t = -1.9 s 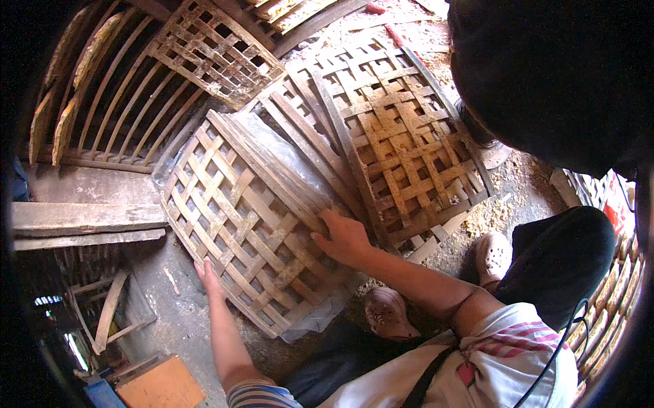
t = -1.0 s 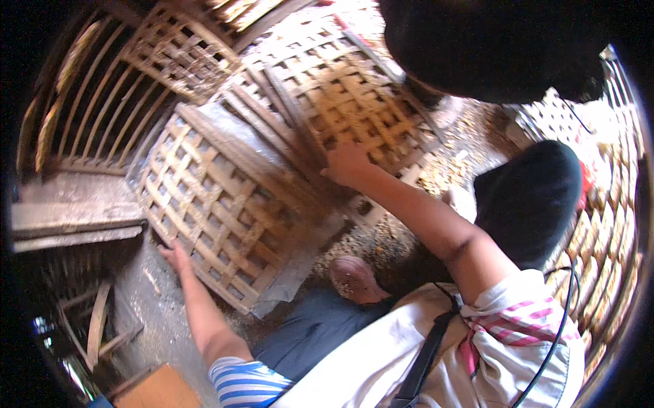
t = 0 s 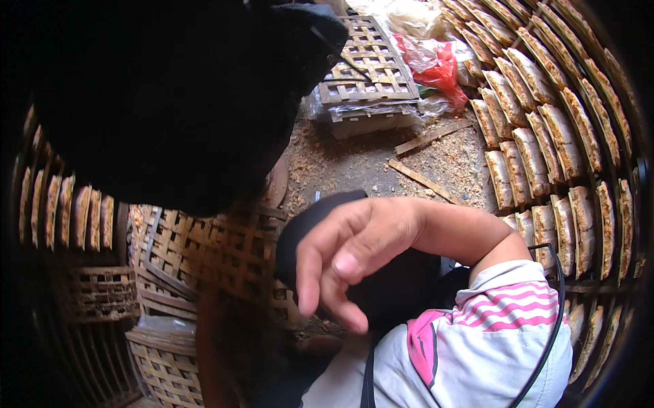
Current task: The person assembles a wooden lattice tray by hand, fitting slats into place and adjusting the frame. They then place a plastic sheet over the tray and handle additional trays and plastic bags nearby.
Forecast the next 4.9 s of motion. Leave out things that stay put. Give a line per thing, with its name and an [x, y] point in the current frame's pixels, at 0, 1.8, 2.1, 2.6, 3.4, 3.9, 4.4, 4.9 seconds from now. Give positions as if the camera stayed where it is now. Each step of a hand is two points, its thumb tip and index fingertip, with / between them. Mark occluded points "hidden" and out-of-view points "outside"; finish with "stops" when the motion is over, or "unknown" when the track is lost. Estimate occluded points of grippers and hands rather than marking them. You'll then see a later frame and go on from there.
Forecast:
red and green plastic bag bundle: [434, 69] [434, 69] [450, 87] [397, 156] [297, 223] [270, 270] [280, 253] [273, 261]
translucent plastic sheet: [419, 43] [424, 63] [424, 73] [429, 136] [280, 198] [316, 213] [324, 214] [319, 212]
left hand: [227, 299]/[222, 285] [277, 120]/[267, 111] [237, 202]/[229, 191] [226, 291]/[226, 281] [273, 273]/[256, 242] [260, 259]/[231, 231] [252, 279]/[238, 257] [266, 289]/[244, 253]
right hand: [340, 267]/[299, 310] [436, 81]/[439, 80] [473, 105]/[465, 105] [391, 178]/[387, 173] [277, 204]/[276, 196] [240, 231]/[242, 229] [289, 232]/[285, 199] [245, 240]/[259, 241]

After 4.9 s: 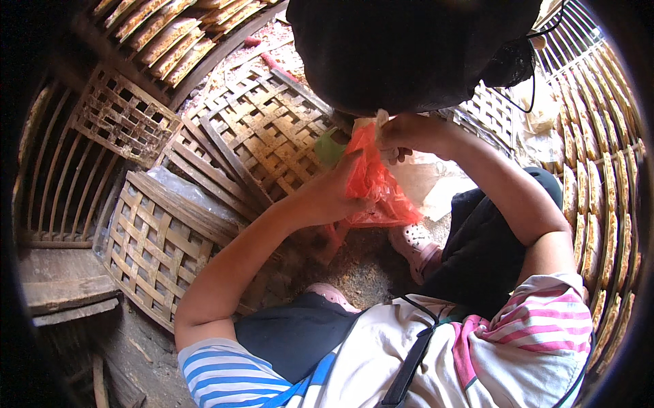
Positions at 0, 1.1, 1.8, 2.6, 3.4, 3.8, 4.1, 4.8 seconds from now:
translucent plastic sheet: [419, 175] [303, 108] [295, 97] [188, 114] [176, 248] [192, 265] [185, 271] [181, 279]
left hand: [372, 200]/[365, 158] [209, 72]/[208, 57] [188, 103]/[168, 70] [77, 132]/[75, 133] [101, 277]/[105, 260] [117, 273]/[128, 260] [118, 276]/[119, 273] [113, 255]/[98, 248]
right hand: [383, 146]/[388, 157] [290, 35]/[293, 40] [268, 30]/[264, 27] [297, 83]/[295, 77] [226, 320]/[222, 314] [223, 327]/[218, 317] [209, 230]/[205, 214] [221, 239]/[216, 236]

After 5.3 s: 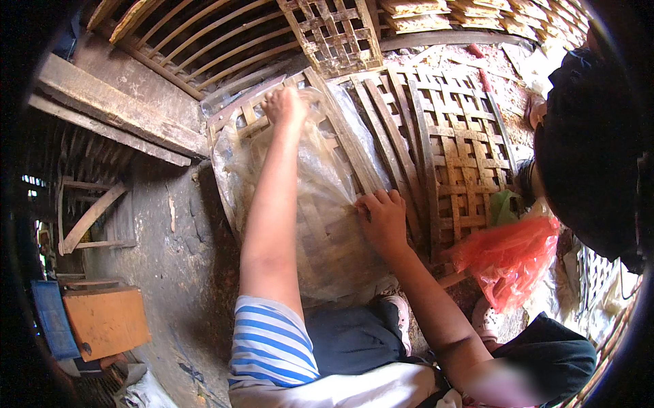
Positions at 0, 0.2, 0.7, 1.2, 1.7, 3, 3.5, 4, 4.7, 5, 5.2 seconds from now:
translucent plastic sheet: [312, 204] [307, 197] [305, 222] [307, 227] [312, 230] [322, 189] [321, 195] stops
woven bamboo lattice tray: [465, 158] [465, 158] [465, 158] [465, 158] [465, 158] [465, 158] [465, 158] [469, 151] [463, 92] [421, 67] [439, 85]
left hand: [297, 102]/[290, 99] [264, 90]/[252, 96] [209, 143]/[212, 130] [239, 174]/[236, 155] [301, 178]/[281, 150] [296, 117]/[281, 99] [475, 251]/[483, 244] [448, 177]/[453, 164] [454, 75]/[427, 42] [428, 101]/[392, 73] [444, 106]/[414, 80]
right hand: [364, 209]/[363, 205] [365, 210]/[364, 206] [365, 212]/[365, 206] [364, 212]/[365, 205] [365, 213]/[365, 206] [375, 207]/[374, 194] [422, 198]/[438, 187] [433, 180]/[444, 170] [429, 215]/[458, 183] [440, 188]/[449, 177] [447, 197]/[449, 187]

